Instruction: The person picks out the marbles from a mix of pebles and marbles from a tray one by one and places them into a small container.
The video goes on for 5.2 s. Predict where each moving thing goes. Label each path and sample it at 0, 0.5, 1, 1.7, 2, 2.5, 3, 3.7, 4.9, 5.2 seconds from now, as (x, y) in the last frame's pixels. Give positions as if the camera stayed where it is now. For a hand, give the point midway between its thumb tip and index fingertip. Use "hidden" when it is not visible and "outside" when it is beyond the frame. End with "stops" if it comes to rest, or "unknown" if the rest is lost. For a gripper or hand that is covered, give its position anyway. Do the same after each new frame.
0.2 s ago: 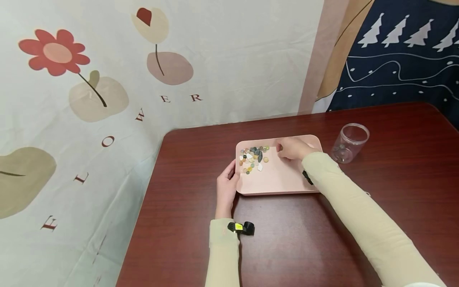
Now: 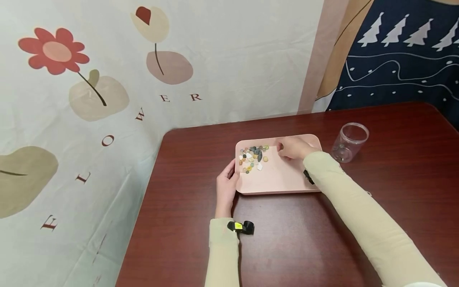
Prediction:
pale green glass marble: (280, 147) (284, 145) (284, 145) (285, 145) (287, 145) (287, 146) (288, 146) (291, 146) (296, 150) (299, 150)
right hand: (274, 153) (276, 147) (276, 146) (278, 146) (280, 148) (283, 151) (282, 152) (284, 145) (288, 148) (291, 149)

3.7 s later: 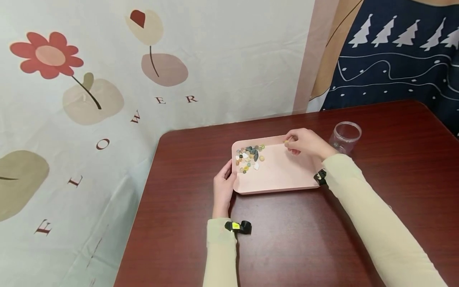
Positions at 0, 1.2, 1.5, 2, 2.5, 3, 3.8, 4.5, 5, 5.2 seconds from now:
pale green glass marble: (287, 144) (291, 147) (293, 148) (301, 147) (307, 146) (308, 146) (319, 141) (338, 133) (347, 132) (348, 132)
right hand: (279, 144) (283, 146) (286, 146) (295, 147) (301, 147) (303, 146) (312, 140) (331, 134) (342, 133) (344, 134)

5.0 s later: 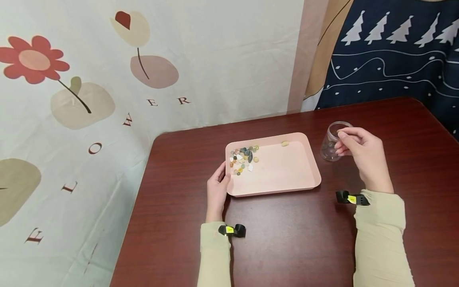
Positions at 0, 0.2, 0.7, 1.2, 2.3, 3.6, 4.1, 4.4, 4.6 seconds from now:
pale green glass marble: (339, 132) (341, 133) (343, 134) (343, 135) (343, 135) (333, 147) stops

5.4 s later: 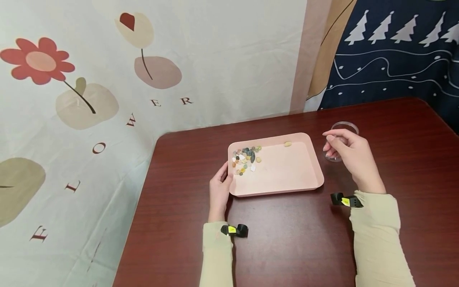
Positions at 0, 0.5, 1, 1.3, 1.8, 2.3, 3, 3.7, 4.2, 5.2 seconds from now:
right hand: (321, 137) (303, 141) (288, 145) (281, 144) (271, 145) (265, 144) (258, 146) (253, 146) (253, 148) (253, 152)

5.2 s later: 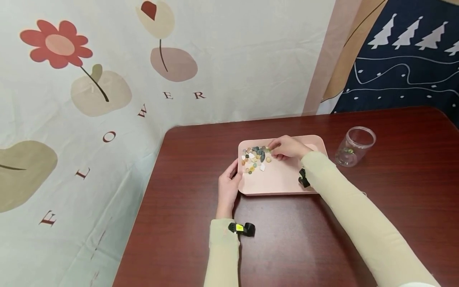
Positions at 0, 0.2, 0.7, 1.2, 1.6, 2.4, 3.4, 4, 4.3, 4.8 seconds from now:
translucent glass marble: (270, 149) (270, 150) (270, 150) (270, 150) (271, 149) (279, 151) (286, 154) (291, 157) (294, 158) (295, 158)
right hand: (264, 152) (264, 153) (264, 154) (264, 151) (265, 148) (271, 150) (278, 154) (282, 157) (285, 157) (286, 156)

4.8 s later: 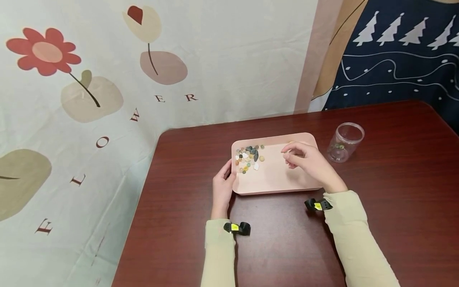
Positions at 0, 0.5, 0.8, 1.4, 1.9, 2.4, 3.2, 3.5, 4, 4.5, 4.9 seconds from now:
translucent glass marble: (286, 156) (293, 153) (301, 150) (317, 145) (325, 142) (334, 141) (347, 139) (352, 139) hidden hidden hidden
right hand: (277, 155) (285, 151) (293, 148) (310, 143) (318, 141) (327, 138) (340, 137) (346, 138) stops

